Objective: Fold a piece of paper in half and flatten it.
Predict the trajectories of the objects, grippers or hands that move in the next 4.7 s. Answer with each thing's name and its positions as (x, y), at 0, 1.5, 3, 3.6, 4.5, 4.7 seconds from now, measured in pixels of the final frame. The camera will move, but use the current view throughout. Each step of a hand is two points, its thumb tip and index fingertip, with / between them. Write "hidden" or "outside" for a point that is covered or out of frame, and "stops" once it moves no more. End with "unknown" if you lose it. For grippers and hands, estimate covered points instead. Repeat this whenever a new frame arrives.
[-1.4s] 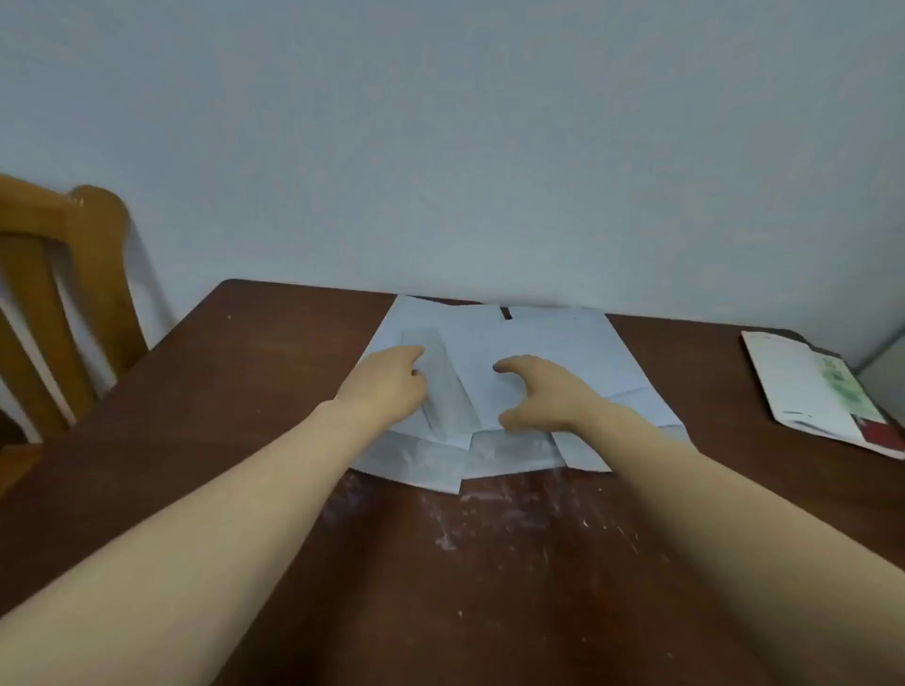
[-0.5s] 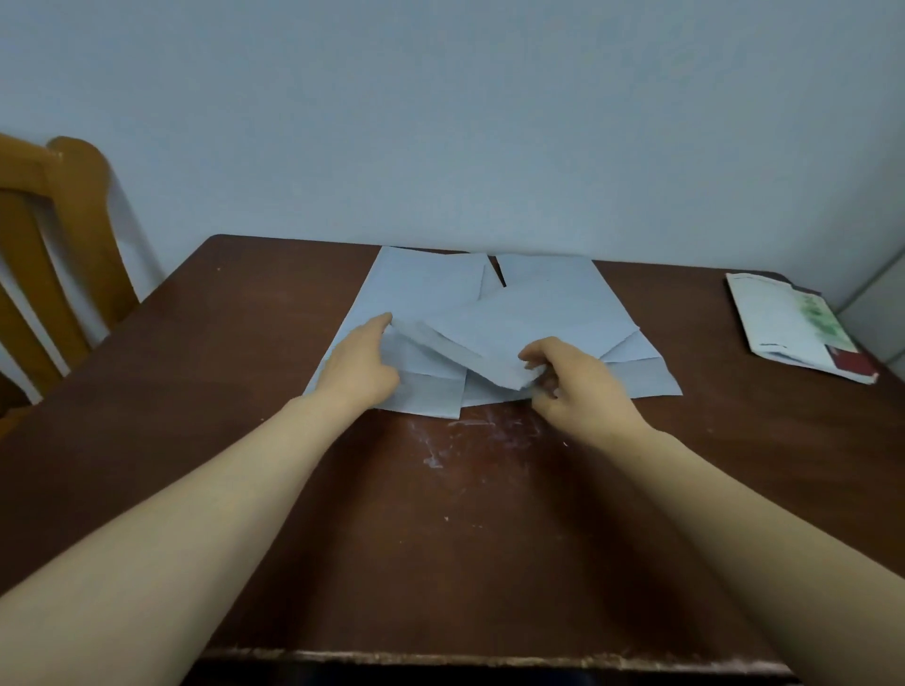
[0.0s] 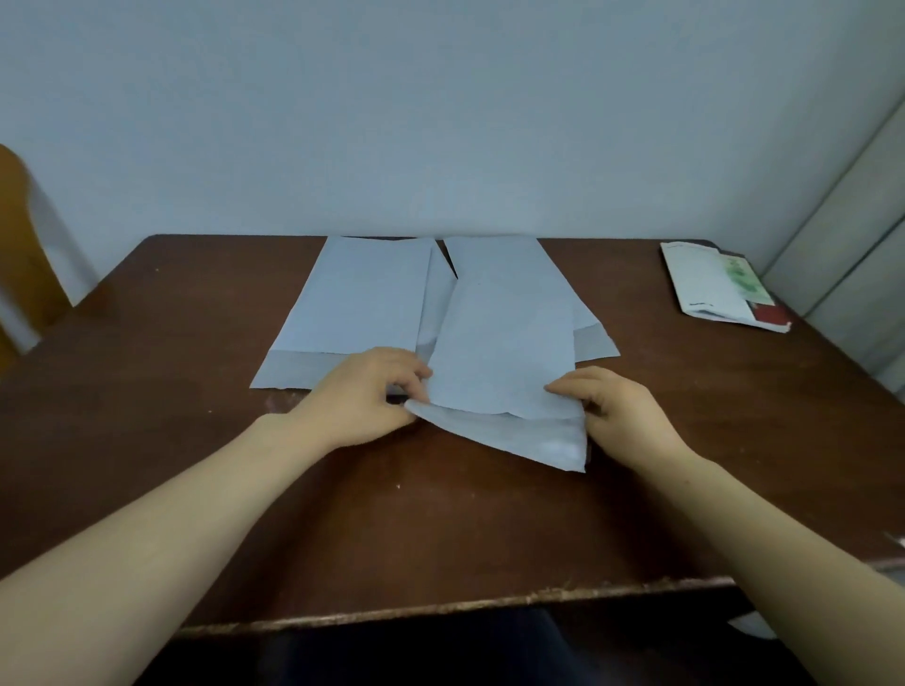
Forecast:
light gray paper envelope: (503, 361) (592, 416) (581, 445) (561, 481) (562, 499) (559, 499)
left hand: (420, 406)/(429, 403) (526, 423)/(520, 370) (536, 395)/(539, 374) (487, 404)/(497, 404) (486, 409)/(501, 413) (496, 421)/(506, 416)
right hand: (589, 404)/(549, 384) (560, 457)/(557, 405) (640, 442)/(637, 401) (631, 427)/(608, 406) (639, 482)/(612, 447) (646, 468)/(622, 423)

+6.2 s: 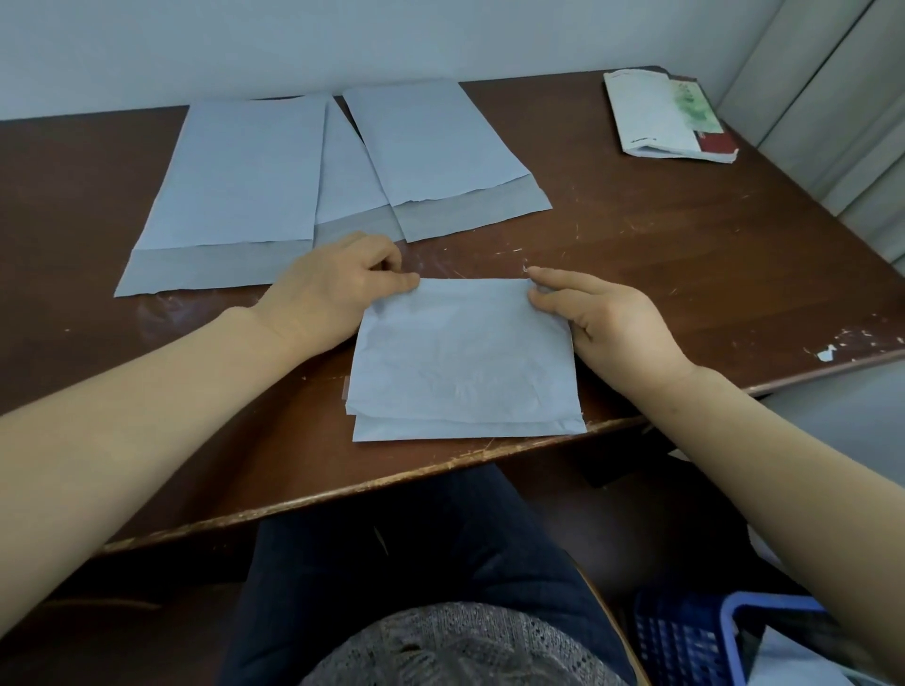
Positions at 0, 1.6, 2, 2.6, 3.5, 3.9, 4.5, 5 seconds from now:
left hand: (419, 286)/(407, 274) (358, 304)/(402, 280) (424, 274)/(450, 237) (439, 320)/(424, 263) (460, 310)/(447, 250) (457, 302)/(446, 250) (451, 318)/(413, 255) (444, 324)/(398, 260)
right hand: (559, 312)/(534, 286) (468, 286)/(481, 264) (475, 338)/(474, 269) (463, 322)/(473, 266) (469, 303)/(464, 254) (470, 305)/(471, 259) (468, 305)/(492, 252) (467, 307)/(493, 256)

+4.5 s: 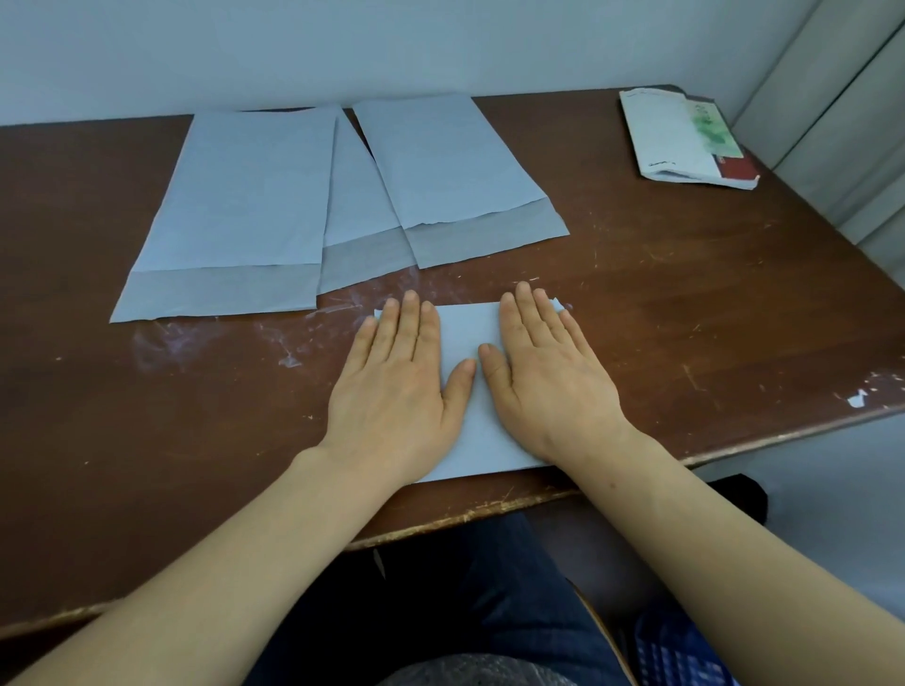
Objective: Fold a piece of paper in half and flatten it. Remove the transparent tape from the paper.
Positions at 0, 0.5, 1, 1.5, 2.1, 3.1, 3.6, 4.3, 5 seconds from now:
light gray paper envelope: (478, 389) (472, 390) (480, 390) (478, 390) (488, 391) (485, 396) (480, 385) (489, 400) (504, 404)
left hand: (470, 360)/(427, 286) (462, 366)/(411, 290) (476, 354)/(459, 293) (466, 369)/(414, 297) (499, 475)/(505, 339) (469, 387)/(480, 335) (388, 289)/(397, 305) (558, 315)/(558, 269) (541, 295)/(552, 266)
right hand: (485, 341)/(510, 283) (484, 343)/(510, 287) (485, 350)/(495, 297) (506, 353)/(519, 298) (568, 478)/(516, 353) (574, 316)/(563, 323) (559, 295)/(561, 310) (568, 301)/(554, 307) (572, 306)/(574, 299)

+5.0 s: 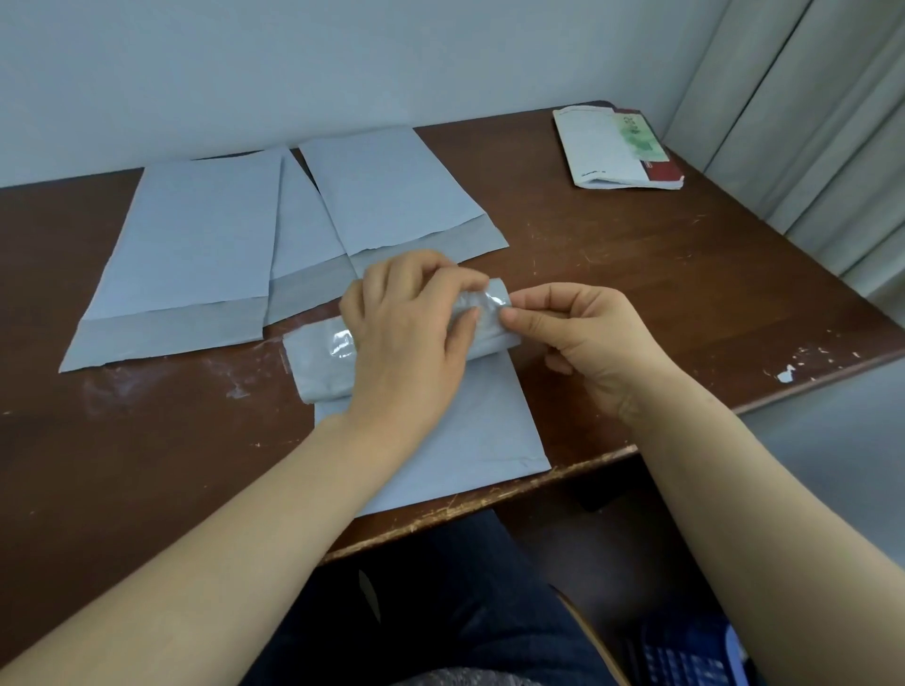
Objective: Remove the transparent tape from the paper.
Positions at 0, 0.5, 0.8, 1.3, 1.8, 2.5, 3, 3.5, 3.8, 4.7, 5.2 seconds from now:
light gray paper envelope: (444, 413) (446, 417) (445, 418) (446, 416) (433, 409) (441, 399) (437, 391) (427, 389) (422, 381) (426, 369) (422, 366)
transparent tape strip: (348, 339) hidden hidden hidden (474, 299) (466, 290) (406, 284) (387, 279) (379, 273) (227, 272) (74, 298)
left hand: (468, 305)/(476, 277) (498, 315)/(490, 304) (496, 313)/(488, 307) (484, 298)/(486, 317) (463, 297)/(480, 308) (461, 293)/(473, 298) (404, 280)/(413, 280) (401, 271)/(402, 274) (359, 267)/(361, 271) (189, 265)/(192, 266) (88, 287)/(84, 287)
right hand: (498, 312)/(500, 306) (498, 323)/(487, 317) (498, 321)/(485, 313) (499, 324)/(485, 315) (489, 307)/(481, 301) (502, 301)/(499, 295) (510, 295)/(512, 291) (508, 273)/(505, 279) (519, 275)/(512, 282) (516, 273)/(508, 282) (500, 268)/(496, 276)

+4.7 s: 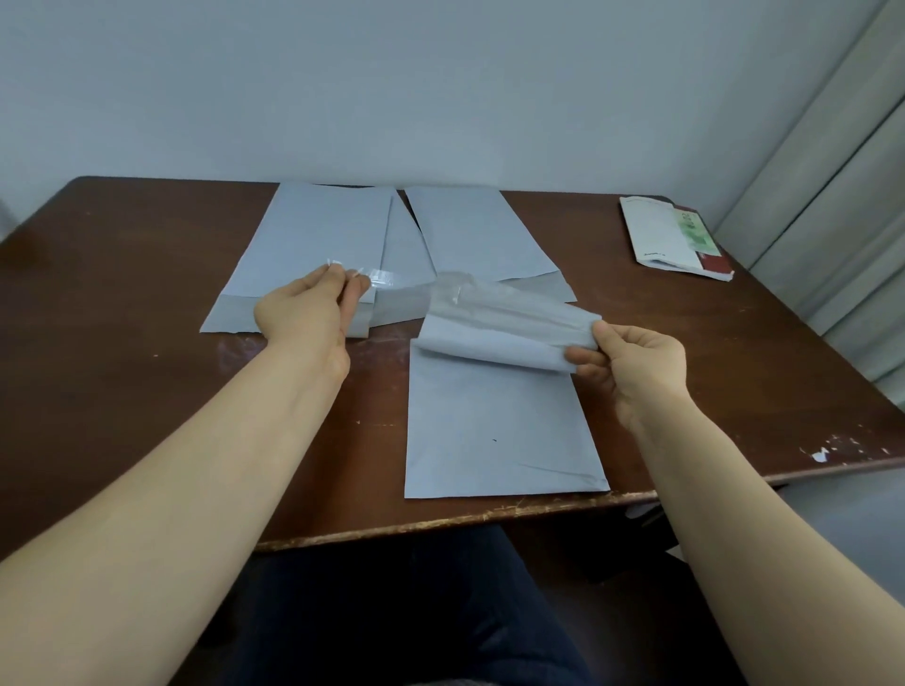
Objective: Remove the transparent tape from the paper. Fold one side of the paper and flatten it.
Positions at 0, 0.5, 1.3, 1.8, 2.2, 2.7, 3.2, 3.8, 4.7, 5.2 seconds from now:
light gray paper envelope: (501, 389) (498, 386) (488, 381) (488, 394) (484, 372) (492, 380) (489, 363) (491, 373) (491, 380) (494, 381)
transparent tape strip: (379, 276) (272, 273) (261, 365) (278, 374) stops
left hand: (344, 266)/(343, 267) (269, 268)/(267, 267) (255, 319)/(250, 279) (290, 297)/(300, 267) (437, 348)/(439, 313) (427, 278)/(412, 276) (418, 267)/(411, 253) (426, 269)/(429, 253) (397, 261)/(419, 239) (476, 290)/(447, 260)
right hand: (595, 322)/(586, 328) (584, 315)/(578, 321) (576, 317)/(573, 321) (576, 328)/(573, 334) (582, 277)/(575, 291) (544, 251)/(537, 262) (533, 250)/(529, 248) (534, 277)/(526, 264) (525, 288)/(527, 269) (527, 291)/(527, 269)

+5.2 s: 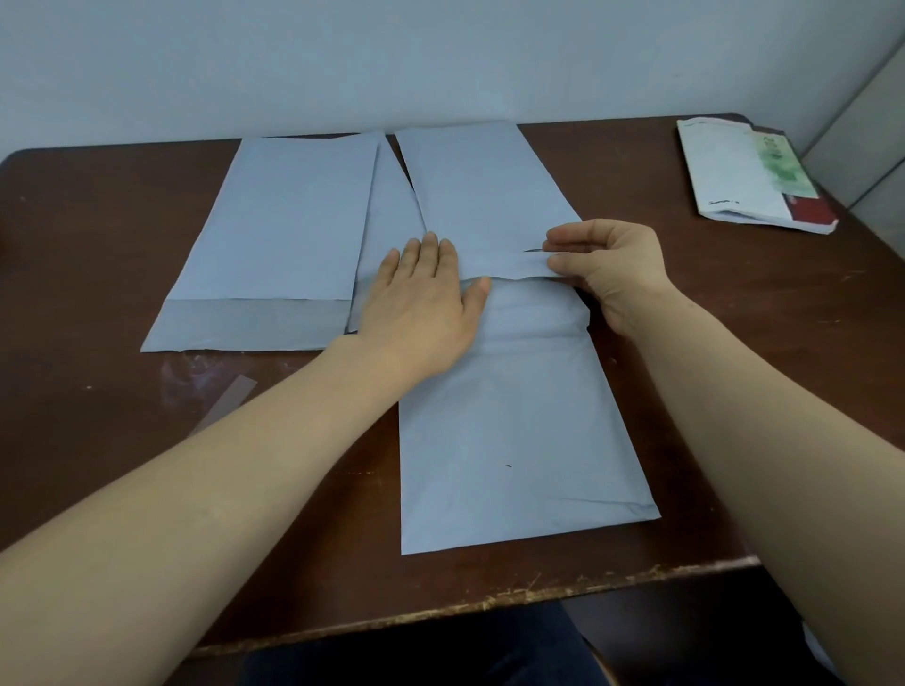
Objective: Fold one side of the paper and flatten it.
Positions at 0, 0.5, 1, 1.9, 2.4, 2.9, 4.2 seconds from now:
light gray paper envelope: (506, 389) (507, 391) (505, 390) (506, 406) (510, 408) (510, 406) (508, 401)
left hand: (479, 278)/(443, 235) (474, 300)/(432, 260) (510, 296)/(465, 253) (574, 315)/(511, 258) (615, 339)/(553, 258) (624, 338)/(561, 259) (476, 308)/(463, 263)
right hand: (549, 269)/(549, 241) (548, 269)/(549, 239) (547, 267)/(551, 241) (559, 265)/(570, 237) (561, 265)/(576, 234) (565, 263)/(575, 235) (518, 281)/(512, 264)

